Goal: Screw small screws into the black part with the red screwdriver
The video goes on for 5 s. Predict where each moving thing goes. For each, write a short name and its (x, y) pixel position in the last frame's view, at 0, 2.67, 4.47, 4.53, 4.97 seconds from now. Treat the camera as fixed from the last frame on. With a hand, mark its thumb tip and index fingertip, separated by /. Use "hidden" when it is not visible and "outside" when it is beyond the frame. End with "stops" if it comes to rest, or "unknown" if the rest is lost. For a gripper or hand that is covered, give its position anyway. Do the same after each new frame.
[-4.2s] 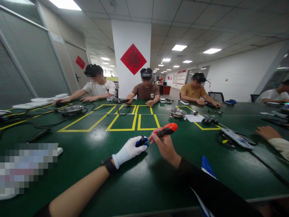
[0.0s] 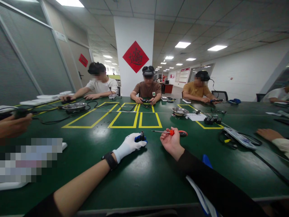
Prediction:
red and black screwdriver: (172, 133) (173, 132) (178, 131) stops
small black part: (141, 138) hidden (151, 144) stops
right hand: (171, 128)/(169, 130) (173, 126)/(171, 130) (176, 124)/(172, 129) stops

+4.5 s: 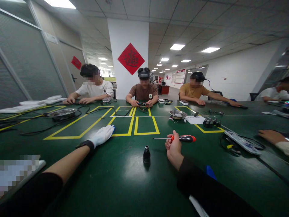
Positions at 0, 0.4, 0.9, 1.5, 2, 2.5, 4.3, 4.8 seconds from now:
left hand: (112, 130)/(113, 129) (129, 149)/(132, 139) unknown

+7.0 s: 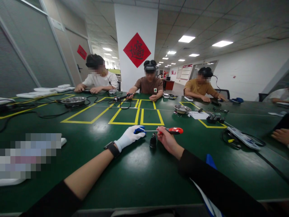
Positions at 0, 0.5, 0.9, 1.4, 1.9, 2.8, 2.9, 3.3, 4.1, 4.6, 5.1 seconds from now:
red and black screwdriver: (167, 131) (168, 131) (170, 130) (169, 131) (170, 130) (160, 141) (157, 142) stops
small black part: (153, 142) (153, 142) (153, 142) (153, 142) (153, 142) (153, 142) (153, 142) (151, 137) (148, 134) stops
left hand: (146, 134)/(145, 129) (145, 135)/(145, 132) (141, 127)/(143, 130) (141, 132)/(145, 130) (145, 132)/(146, 133) (144, 129)/(146, 126) (144, 128)/(146, 126) (142, 127)/(145, 126) (147, 138)/(150, 136) (149, 141)/(150, 139) (152, 142)/(151, 140)
right hand: (159, 128)/(159, 130) (160, 127)/(160, 129) (162, 127)/(162, 129) (160, 129)/(161, 132) (163, 126)/(163, 129) (161, 133)/(154, 135) (161, 130)/(155, 130) (148, 143)/(149, 138) (152, 136)/(149, 135) (152, 139)/(150, 138) (153, 142)/(149, 141)

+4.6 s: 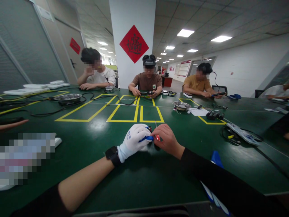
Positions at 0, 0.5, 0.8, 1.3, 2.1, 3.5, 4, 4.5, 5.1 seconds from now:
left hand: (150, 138)/(151, 136) (153, 140)/(152, 137) (152, 140)/(151, 136) (148, 135)/(151, 135) (148, 134)/(150, 136) (150, 141)/(149, 131) (151, 141)/(148, 133) (150, 141)/(150, 131) (150, 141)/(150, 128)

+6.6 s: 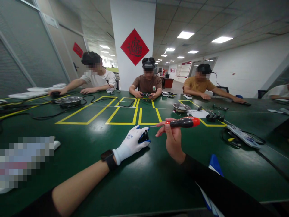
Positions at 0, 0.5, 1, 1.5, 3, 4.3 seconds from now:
red and black screwdriver: (178, 124) (169, 127) (169, 127) (169, 125) (168, 127) (162, 123)
left hand: (148, 142)/(147, 128) (147, 143)/(148, 129) (148, 141)/(149, 130) (148, 143)/(148, 130) (149, 143)/(149, 131) (149, 140)/(147, 139)
right hand: (167, 124)/(166, 120) (161, 130)/(159, 127) (161, 130)/(158, 128) (161, 129)/(159, 127) (160, 131)/(158, 127) (159, 130)/(157, 122)

